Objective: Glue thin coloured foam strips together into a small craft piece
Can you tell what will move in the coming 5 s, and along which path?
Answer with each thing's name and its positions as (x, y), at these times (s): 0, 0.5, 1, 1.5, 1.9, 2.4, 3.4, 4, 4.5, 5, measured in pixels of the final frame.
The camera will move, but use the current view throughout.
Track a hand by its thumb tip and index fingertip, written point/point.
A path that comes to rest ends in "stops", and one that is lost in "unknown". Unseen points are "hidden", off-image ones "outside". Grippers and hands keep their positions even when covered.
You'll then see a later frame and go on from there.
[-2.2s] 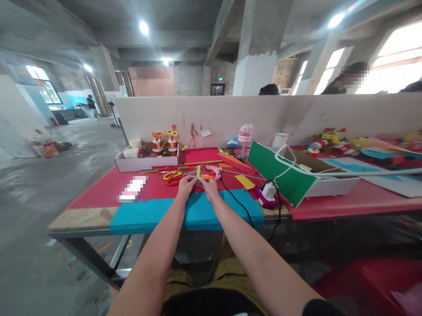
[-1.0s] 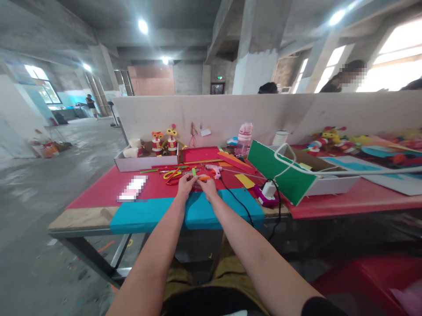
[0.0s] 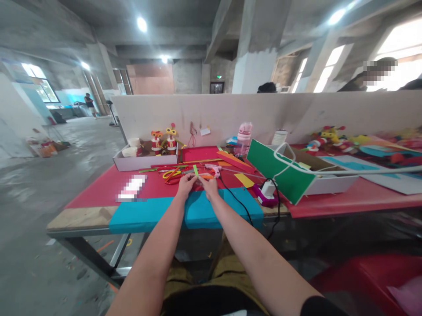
joined green and orange foam strips: (198, 174) (198, 175) (197, 174) (194, 164) (192, 163) (193, 164) (191, 166) (194, 164) stops
left hand: (199, 176)/(197, 176) (199, 177)/(197, 177) (198, 177)/(197, 179) (194, 164)/(193, 166) (194, 165)/(193, 167) (193, 165)/(192, 167) (193, 168)/(192, 168) (195, 166)/(194, 165) (193, 166)/(192, 168) (187, 162)/(187, 164)
right hand: (198, 175)/(200, 176) (198, 176)/(199, 175) (197, 176)/(198, 177) (194, 163)/(194, 164) (194, 165)/(193, 166) (195, 165)/(195, 167) (193, 165)/(194, 166) (196, 164)/(197, 166) (193, 165)/(193, 167) (196, 163)/(197, 165)

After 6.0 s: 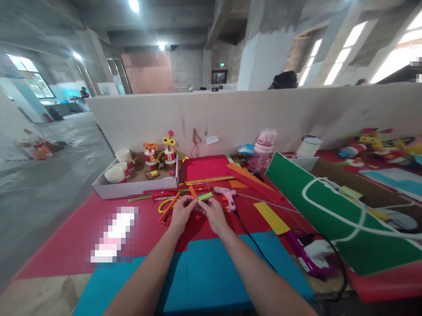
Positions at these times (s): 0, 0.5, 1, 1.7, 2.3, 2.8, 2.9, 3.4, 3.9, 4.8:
joined green and orange foam strips: (198, 197) (198, 196) (202, 200) (198, 196) (200, 197) (203, 207) (205, 212) (207, 219) (198, 198) (198, 198)
left hand: (197, 201)/(195, 201) (197, 200)/(195, 201) (200, 205)/(198, 205) (197, 200)/(195, 203) (199, 202)/(196, 204) (200, 210)/(197, 209) (202, 215)/(200, 214) (204, 219)/(202, 218) (197, 202)/(194, 203) (197, 202)/(194, 202)
right hand: (198, 201)/(199, 200) (199, 201)/(199, 198) (198, 200)/(200, 201) (218, 189)/(211, 202) (206, 194)/(212, 208) (212, 191)/(212, 205) (203, 199)/(205, 210) (201, 199)/(207, 211) (206, 197)/(206, 198) (203, 203)/(204, 199)

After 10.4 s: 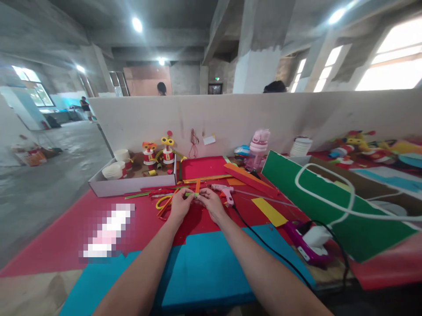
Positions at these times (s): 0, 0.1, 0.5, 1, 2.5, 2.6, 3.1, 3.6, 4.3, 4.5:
left hand: (194, 194)/(193, 194) (194, 193)/(192, 192) (197, 193)/(194, 194) (197, 192)/(194, 194) (200, 199)/(199, 199) (201, 200)/(199, 200) (195, 193)/(192, 192) (196, 193)/(193, 195) (196, 194)/(194, 195) (194, 190)/(192, 192)
right hand: (195, 195)/(199, 192) (197, 194)/(200, 192) (199, 192)/(203, 191) (199, 191)/(202, 192) (199, 193)/(200, 194) (200, 192)/(201, 193) (209, 183)/(204, 189) (196, 194)/(196, 195) stops

